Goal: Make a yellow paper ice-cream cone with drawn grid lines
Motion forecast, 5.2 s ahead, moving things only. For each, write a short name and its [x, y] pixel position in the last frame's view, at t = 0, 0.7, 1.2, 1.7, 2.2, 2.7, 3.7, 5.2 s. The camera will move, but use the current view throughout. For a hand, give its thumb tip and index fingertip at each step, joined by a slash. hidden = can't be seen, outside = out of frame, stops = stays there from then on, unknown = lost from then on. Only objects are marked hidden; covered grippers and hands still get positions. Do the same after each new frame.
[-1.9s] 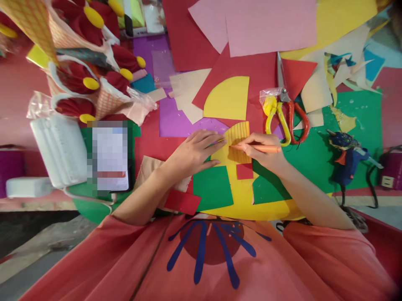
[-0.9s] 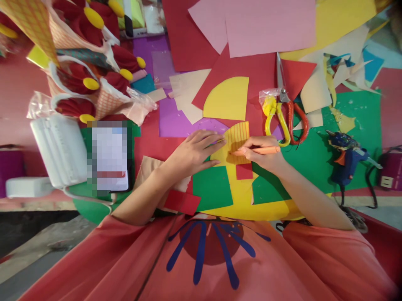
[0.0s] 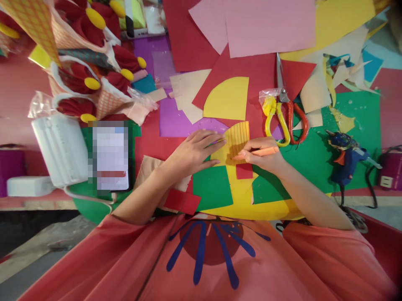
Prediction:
orange marker pen: [256, 154] [256, 156] [256, 156] [265, 139] [256, 140] [256, 140] [255, 141] [256, 145]
right hand: [240, 153]/[246, 160] [240, 156]/[248, 163] [239, 158]/[247, 165] [250, 142]/[247, 132] [240, 139]/[236, 136] [239, 139]/[235, 138] [240, 139]/[236, 138] [240, 143]/[237, 145]

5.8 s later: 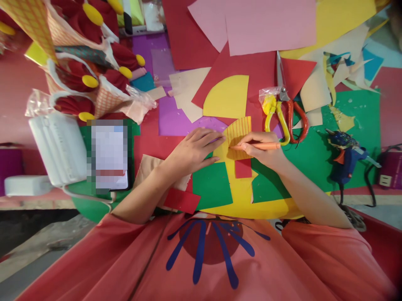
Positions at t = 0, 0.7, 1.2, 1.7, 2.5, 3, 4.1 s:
right hand: [240, 145]/[240, 150] [240, 144]/[237, 147] [239, 145]/[238, 148] [240, 145]/[240, 150] [240, 147]/[242, 155] [240, 151]/[243, 159] [245, 150]/[245, 159]

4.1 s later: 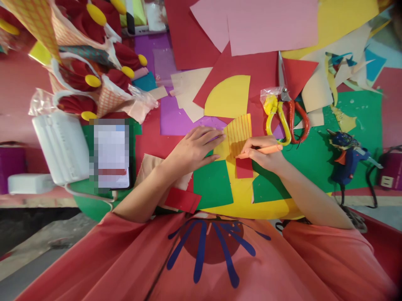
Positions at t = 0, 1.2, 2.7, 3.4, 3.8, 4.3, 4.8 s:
orange marker pen: [260, 151] [258, 143] [258, 145] [259, 145] [258, 145] [258, 146] [261, 146]
yellow paper quarter-circle with drawn lines: [237, 138] [243, 144] [243, 144] [243, 139] stops
left hand: [219, 155]/[226, 138] [222, 163]/[227, 153] [222, 161]/[228, 153] [220, 159]/[230, 147] stops
right hand: [246, 150]/[246, 159] [241, 140]/[236, 136] [240, 142]/[236, 145] [241, 142]/[236, 142] [240, 142]/[235, 142] [240, 142]/[236, 143] [240, 144]/[239, 151]

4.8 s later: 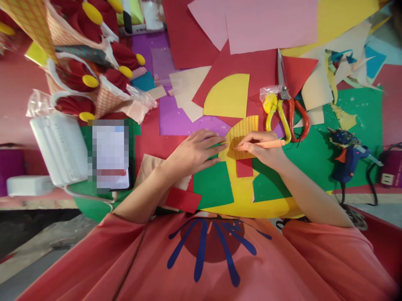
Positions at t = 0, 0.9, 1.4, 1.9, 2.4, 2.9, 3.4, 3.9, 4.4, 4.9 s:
left hand: [221, 158]/[228, 147] [220, 157]/[228, 149] [219, 155]/[228, 145] [219, 155]/[228, 145] [219, 155]/[228, 146] [219, 155]/[228, 146] [220, 159]/[228, 151] [221, 162]/[228, 155] stops
right hand: [240, 143]/[239, 150] [248, 141]/[242, 145] [241, 141]/[238, 146] [243, 143]/[243, 152] [244, 144]/[246, 154] [246, 147]/[247, 155] [251, 135]/[244, 135] [241, 137]/[236, 138] [241, 138]/[236, 142] [241, 139]/[237, 145]

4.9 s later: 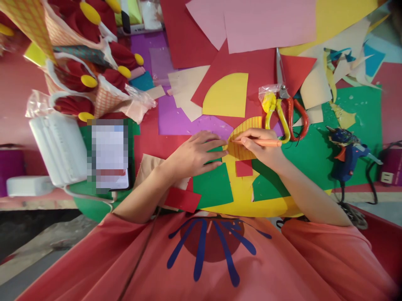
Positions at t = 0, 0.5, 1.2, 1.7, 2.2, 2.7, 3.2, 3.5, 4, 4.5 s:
left hand: [221, 162]/[227, 155] [220, 161]/[227, 153] [220, 159]/[229, 146] [220, 158]/[228, 144] [221, 158]/[228, 144] [221, 158]/[228, 144] [220, 158]/[228, 144] [220, 157]/[228, 144] [221, 160]/[226, 147] [221, 157]/[225, 147]
right hand: [240, 138]/[236, 144] [246, 137]/[240, 138] [244, 135]/[239, 138] [241, 138]/[237, 143] [243, 140]/[242, 149] [241, 141]/[241, 150] [242, 144]/[244, 155] [243, 147]/[244, 157] [241, 140]/[234, 136] [236, 140]/[234, 140]

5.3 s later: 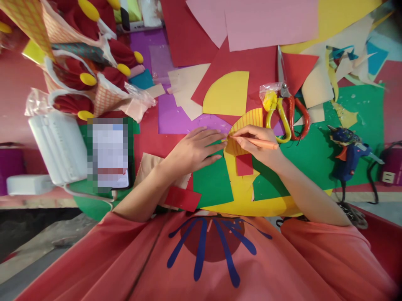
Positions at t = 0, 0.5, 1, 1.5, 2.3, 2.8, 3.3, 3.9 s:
right hand: [236, 138]/[233, 141] [238, 139]/[238, 147] [236, 142]/[237, 149] [237, 139]/[235, 144] [237, 144]/[236, 151] [237, 148]/[238, 156] [239, 141]/[235, 146] [235, 140]/[231, 142]

